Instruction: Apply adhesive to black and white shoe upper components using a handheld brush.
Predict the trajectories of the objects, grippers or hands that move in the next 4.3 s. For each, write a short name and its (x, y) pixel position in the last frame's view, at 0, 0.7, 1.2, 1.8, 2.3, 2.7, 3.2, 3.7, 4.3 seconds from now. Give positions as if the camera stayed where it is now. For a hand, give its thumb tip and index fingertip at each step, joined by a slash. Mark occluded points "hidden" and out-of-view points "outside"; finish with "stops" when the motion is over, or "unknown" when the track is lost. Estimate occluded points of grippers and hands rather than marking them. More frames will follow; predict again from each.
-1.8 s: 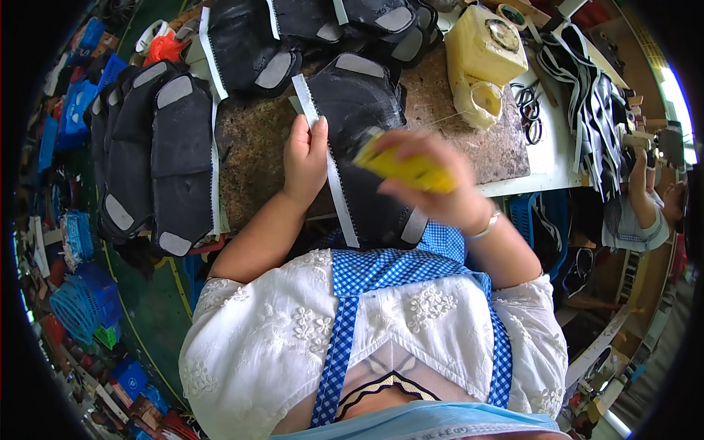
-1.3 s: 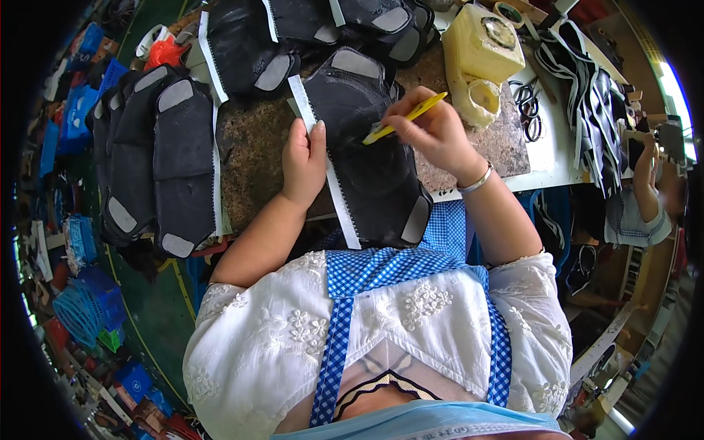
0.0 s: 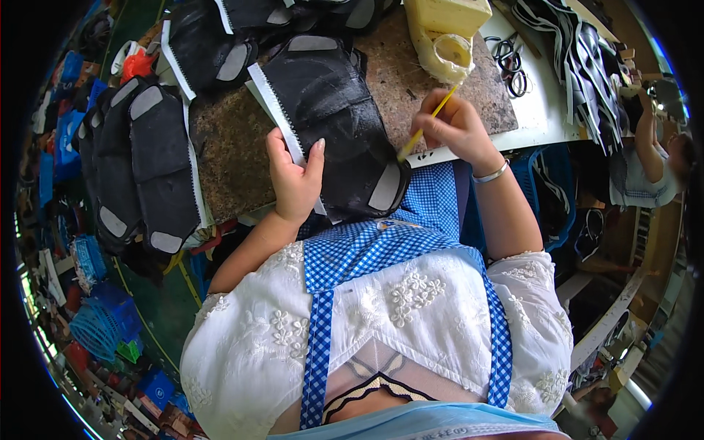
yellow-handled glue brush: (429, 121) (407, 198) (389, 145) (498, 50) (463, 70) outside (319, 14) (343, 27) (411, 69)
black shoe upper with white strip: (328, 126) (330, 130) (264, 167) outside stops
black shoe upper with white strip: hidden hidden (334, 119) (334, 119) (315, 120) (310, 121) (308, 119) (308, 119) (313, 120)
left hand: (322, 144)/(296, 130) (317, 135)/(307, 138) (205, 159)/(229, 105) (233, 3)/outside (299, 110)/(273, 98) (306, 108)/(283, 95) (306, 108)/(282, 98) (305, 109)/(282, 100) (301, 109)/(291, 111)
right hand: (411, 119)/(418, 117) (390, 202)/(408, 192) (392, 145)/(377, 132) (497, 37)/(505, 40) (456, 55)/(463, 65) outside (305, 11)/(323, 10) (326, 26)/(349, 27) (391, 61)/(414, 62)

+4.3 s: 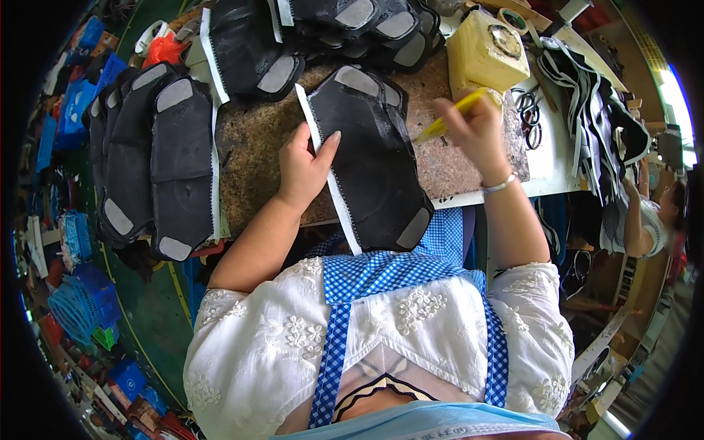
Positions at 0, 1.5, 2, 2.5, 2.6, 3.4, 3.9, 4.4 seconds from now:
yellow-handled glue brush: (449, 117) (411, 197) (441, 162) (528, 113) (526, 130) (439, 233) (498, 214) (496, 141)
black shoe upper with white strip: (366, 159) (361, 160) (365, 160) (364, 170) (364, 170) (365, 170) (366, 173) (252, 30)
left hand: (338, 136)/(326, 136) (324, 124)/(323, 135) (325, 127)/(323, 135) (302, 137)/(310, 139) (338, 189)/(323, 160) (367, 213)/(363, 199) (355, 201)/(368, 192) (212, 60)/(213, 18)
right hand: (434, 107)/(452, 109) (393, 198)/(413, 183) (432, 156)/(445, 158) (524, 100)/(518, 112) (528, 115)/(520, 125) (420, 222)/(435, 224) (489, 190)/(487, 193) (464, 138)/(475, 138)

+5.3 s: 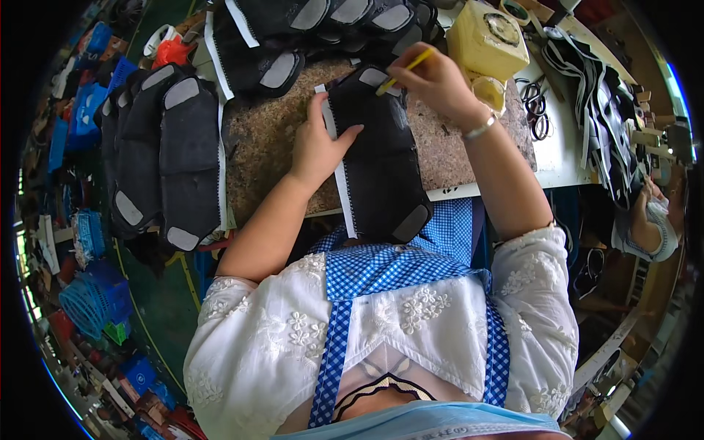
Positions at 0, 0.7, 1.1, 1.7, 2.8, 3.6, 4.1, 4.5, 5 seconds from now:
yellow-handled glue brush: (405, 70) (422, 79) (518, 90) (352, 104) (432, 123) (440, 164) (530, 168) (515, 147) (515, 135)
black shoe upper with white strip: (376, 157) (376, 156) (370, 130) (375, 150) (369, 137) (367, 140) (371, 135) outside (383, 8)
left hand: (359, 127)/(326, 94) (358, 132)/(335, 99) (353, 129)/(332, 103) (329, 114)/(323, 97) (332, 117)/(324, 98) (339, 115)/(322, 93) (357, 156)/(345, 120) outside (193, 157)/(174, 163)
right hand: (409, 69)/(418, 67) (409, 81)/(423, 86) (502, 80)/(501, 91) (364, 99)/(360, 88) (418, 113)/(432, 117) (428, 153)/(448, 160) (546, 159)/(530, 166) (541, 139)/(528, 144) (533, 121)/(519, 130)

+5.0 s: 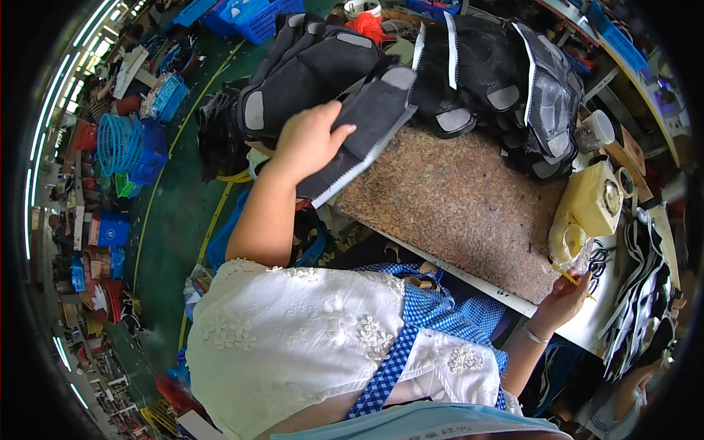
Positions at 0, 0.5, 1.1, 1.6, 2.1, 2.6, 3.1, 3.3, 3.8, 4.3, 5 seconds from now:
yellow-handled glue brush: (572, 280) (565, 301) (485, 255) (520, 258) (588, 242) (525, 167) (529, 203) (524, 189) (527, 237) (575, 247) (530, 227)
black shoe upper with white strip: (308, 77) (350, 101) (392, 116) (458, 218) (459, 213) (461, 219) stops
left hand: (351, 125)/(330, 115) (340, 92)/(317, 57) (431, 242)/(448, 219) (458, 212)/(446, 161) (456, 192)/(449, 181) (458, 189)/(462, 144) (456, 197)/(463, 165) (451, 196)/(460, 166) (450, 191)/(457, 164) (446, 230)/(450, 184) (436, 223)/(448, 188)
right hand: (590, 277)/(577, 278) (585, 289)/(579, 292) (452, 258)/(470, 242) (515, 248)/(525, 260) (588, 238)/(590, 245) (521, 164)/(526, 163) (531, 181)/(529, 191) (526, 181)/(524, 193) (533, 218)/(534, 225) (583, 233)/(579, 236) (505, 218)/(517, 209)

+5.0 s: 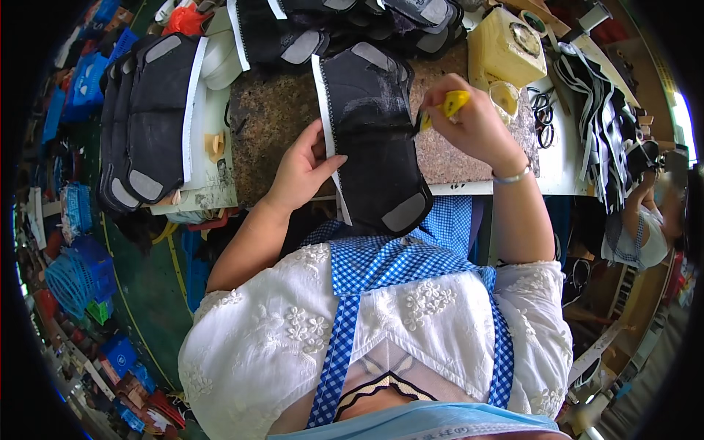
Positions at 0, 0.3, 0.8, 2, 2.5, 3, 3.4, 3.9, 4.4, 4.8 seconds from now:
yellow-handled glue brush: (445, 109) (423, 163) (489, 138) (485, 192) (516, 154) (526, 105) (515, 95) (413, 55) (436, 95) (423, 80)
black shoe upper with white strip: (372, 137) (373, 136) (373, 138) (391, 142) (377, 134) outside outside stops
left hand: (344, 159)/(336, 117) (347, 157)/(337, 120) (351, 154)/(340, 137) (368, 156)/(355, 151) (358, 177)/(370, 152) outside (345, 91)/(324, 82) (372, 120)/(346, 83) (372, 122)/(351, 88) (373, 121)/(342, 83)
right hand: (411, 114)/(419, 98) (401, 172)/(414, 152) (486, 126)/(489, 131) (467, 187)/(477, 190) (491, 131)/(497, 130) (509, 89)/(517, 98) (514, 90)/(526, 102) (407, 51)/(421, 50) (422, 76)/(440, 86) (409, 64)/(425, 74)

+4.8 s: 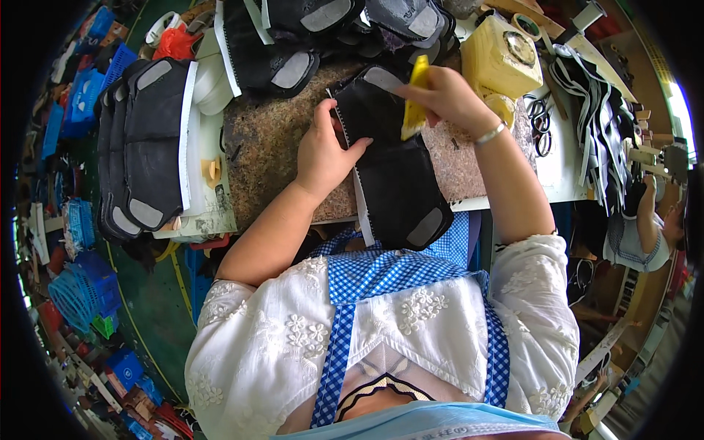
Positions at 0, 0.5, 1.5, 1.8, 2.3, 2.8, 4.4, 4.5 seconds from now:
yellow-handled glue brush: (416, 97) (450, 159) (415, 83) (435, 105) (450, 130) (468, 193) (490, 162) (493, 162)
black shoe upper with white strip: (391, 159) (389, 157) (379, 134) (379, 135) (379, 137) (377, 138) outside outside
stack of black shoe uppers: (145, 145) (145, 145) (145, 145) (145, 145) (145, 145) (145, 145) (175, 149) (175, 151)
left hand: (367, 141)/(334, 105) (365, 142)/(349, 128) (345, 112)/(335, 122) (347, 114)/(337, 121) (345, 113)/(336, 120) (344, 110)/(339, 110) (164, 139)/(127, 143) (168, 140)/(126, 142)
right hand: (400, 82)/(418, 90) (441, 159)/(449, 154) (387, 101)/(392, 88) (398, 120)/(406, 105) (432, 133)/(448, 136) (446, 178)/(461, 181) (498, 143)/(495, 149) (496, 144)/(495, 150)

